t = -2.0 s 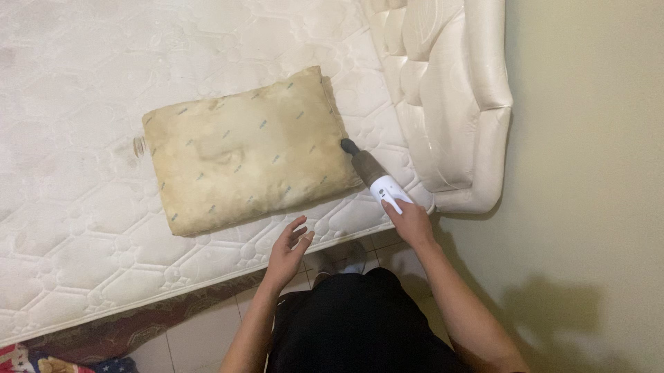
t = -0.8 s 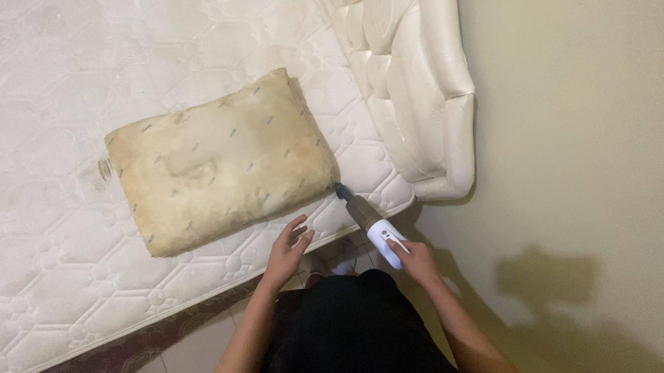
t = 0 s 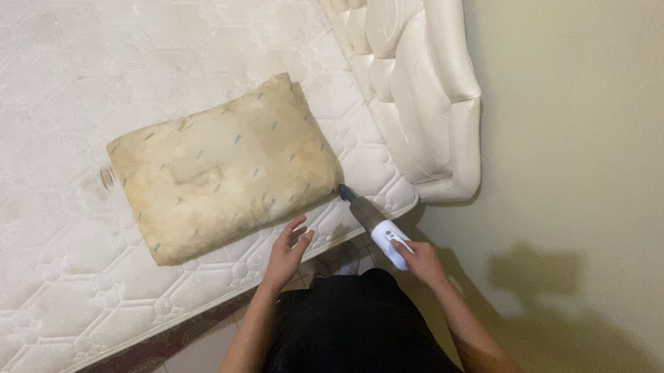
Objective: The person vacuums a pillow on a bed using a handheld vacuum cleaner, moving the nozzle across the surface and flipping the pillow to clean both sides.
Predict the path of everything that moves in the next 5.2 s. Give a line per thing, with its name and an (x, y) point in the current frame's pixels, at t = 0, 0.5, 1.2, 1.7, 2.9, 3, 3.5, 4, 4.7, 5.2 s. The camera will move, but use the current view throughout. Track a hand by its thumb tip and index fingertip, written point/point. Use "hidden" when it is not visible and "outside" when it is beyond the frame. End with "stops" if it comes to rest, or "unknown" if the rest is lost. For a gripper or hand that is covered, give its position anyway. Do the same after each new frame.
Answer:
yellowed pillow with blue marks: (224, 170) (224, 170) (224, 170) (232, 170) (222, 155) (223, 157) (222, 146) (264, 107) (128, 97) (113, 150)
white handheld vacuum cleaner: (378, 226) (382, 192) (349, 127) (337, 111) (331, 110) stops
left hand: (311, 236)/(305, 218) (298, 220)/(294, 205) (278, 203)/(267, 192) (285, 191)/(251, 193) (319, 209)/(296, 173) (317, 212)/(306, 177) (295, 181)/(302, 158) (318, 149)/(313, 112) (88, 189)/(88, 186) (85, 257)/(100, 256)
right hand: (395, 243)/(400, 250) (398, 210)/(398, 223) (365, 153)/(367, 158) (338, 138)/(347, 132) (302, 149)/(312, 154) (301, 145)/(308, 147) (306, 125)/(313, 132) (338, 72)/(337, 83) (48, 94)/(71, 107) (43, 201)/(47, 193)

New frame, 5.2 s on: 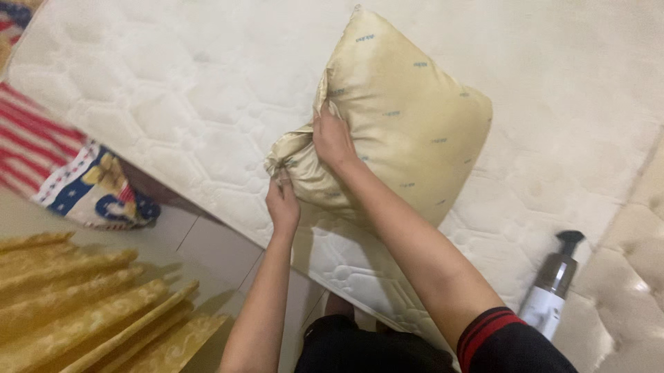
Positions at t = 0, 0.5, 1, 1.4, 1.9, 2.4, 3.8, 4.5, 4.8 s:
yellowed pillow with blue marks: (386, 130) (369, 147) (354, 149) (362, 169) (421, 226) (457, 254) (495, 272) (522, 293) (522, 293)
white handheld vacuum cleaner: (548, 292) (548, 292) (548, 292) (548, 292) (548, 292) (548, 292) (548, 292) (588, 355) (577, 346)
left hand: (285, 170)/(288, 172) (288, 192)/(275, 181) (340, 201)/(320, 177) (372, 207)/(344, 180) (426, 264)/(404, 228) (421, 268)/(418, 246) (449, 266)/(442, 225) (444, 326)/(452, 272) (456, 335)/(456, 277)
right hand: (317, 113)/(322, 105) (317, 168)/(320, 150) (379, 187)/(403, 168) (417, 223)/(430, 225) (464, 292)/(455, 302) (419, 355)/(409, 365) (504, 309)/(510, 317) (523, 367)/outside (520, 361)/(532, 365)

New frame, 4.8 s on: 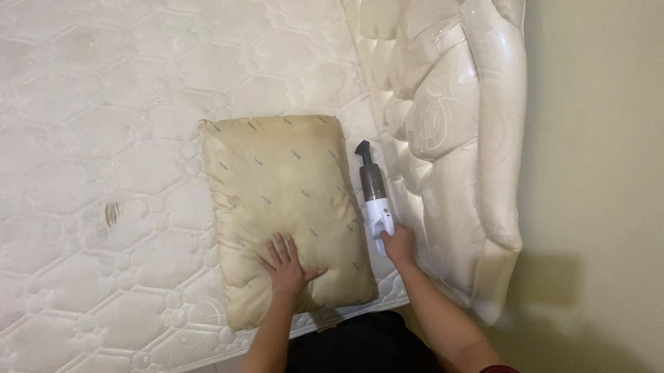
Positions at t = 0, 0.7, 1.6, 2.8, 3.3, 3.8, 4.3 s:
white handheld vacuum cleaner: (376, 199) (368, 189) (330, 240) (311, 260) (323, 251) (322, 230) (349, 203)
left hand: (325, 271)/(287, 235) (343, 254)/(304, 228) (338, 267)/(315, 228) (282, 172)/(298, 164) (310, 232)/(317, 229) (315, 214)/(320, 221) (323, 208)/(301, 187)
right hand: (383, 232)/(393, 225) (373, 230)/(378, 223) (317, 233)/(322, 221) (294, 252)/(298, 235) (318, 224)/(326, 221) (332, 254)/(348, 254) (359, 234)/(361, 234)

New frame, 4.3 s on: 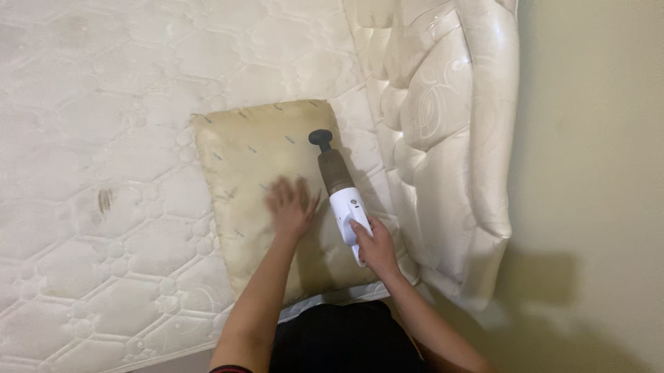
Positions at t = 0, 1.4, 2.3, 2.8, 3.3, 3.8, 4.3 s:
white handheld vacuum cleaner: (343, 194) (354, 174) (357, 176) (356, 191) (341, 166) (336, 158) (342, 182)
left hand: (318, 198)/(296, 177) (314, 238)/(286, 217) (298, 239)/(292, 224) (300, 239)/(295, 223) (293, 250)/(288, 235) (287, 254)/(282, 239) (293, 249)/(287, 234)
right hand: (353, 223)/(355, 224) (366, 179)/(365, 194) (372, 186)/(369, 199) (371, 202)/(370, 212) (350, 169)/(352, 184) (345, 158)/(347, 174) (355, 190)/(354, 202)

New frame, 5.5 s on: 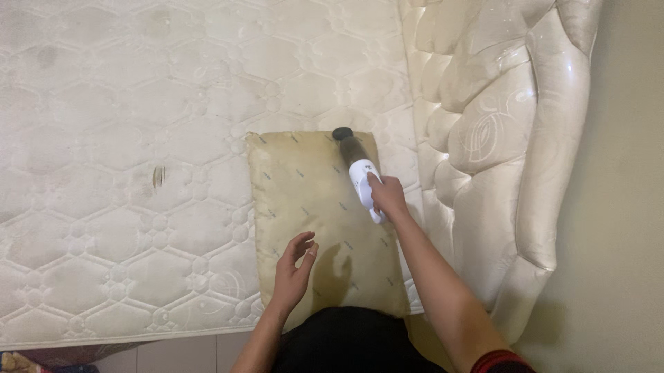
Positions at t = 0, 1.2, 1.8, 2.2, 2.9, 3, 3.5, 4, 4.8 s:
white handheld vacuum cleaner: (361, 170) (363, 197) (360, 193) (351, 173) (348, 169) (348, 175) (355, 196) (351, 193) (334, 161)
left hand: (314, 249)/(311, 234) (314, 243)/(312, 229) (308, 246)/(307, 232) (299, 250)/(297, 235) (290, 248)/(289, 234) (291, 247)/(290, 234) (296, 247)/(295, 232) (292, 247)/(291, 232) (281, 246)/(281, 233)
right hand: (370, 175)/(371, 192) (373, 208)/(372, 223) (369, 204)/(368, 220) (358, 180)/(360, 198) (355, 175)/(357, 193) (356, 181)/(358, 200) (363, 208)/(364, 225) (359, 203)/(362, 220) (337, 163)/(342, 182)

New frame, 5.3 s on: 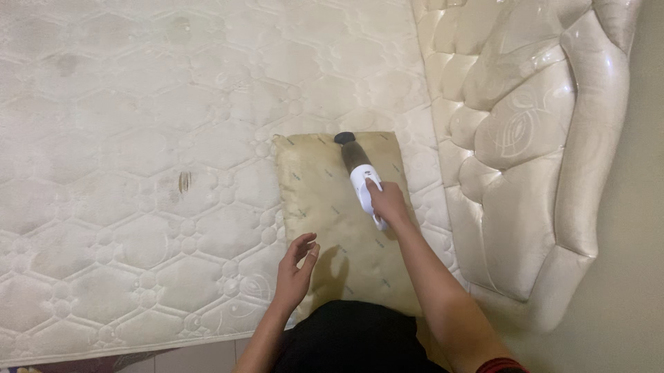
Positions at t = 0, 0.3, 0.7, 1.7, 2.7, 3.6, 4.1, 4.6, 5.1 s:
white handheld vacuum cleaner: (362, 175) (366, 189) (368, 199) (348, 167) (356, 194) (349, 184) (339, 166) (343, 174) (348, 200)
left hand: (316, 249)/(314, 235) (321, 249)/(318, 234) (322, 249)/(319, 234) (306, 255)/(304, 242) (312, 251)/(311, 236) (307, 255)/(305, 241) stops
right hand: (368, 180)/(372, 198) (372, 197)/(375, 214) (376, 211)/(378, 228) (351, 170)/(358, 189) (362, 204)/(365, 220) (354, 191)/(359, 206) (340, 169)/(347, 189) (346, 181)/(353, 199) (354, 211)/(358, 228)

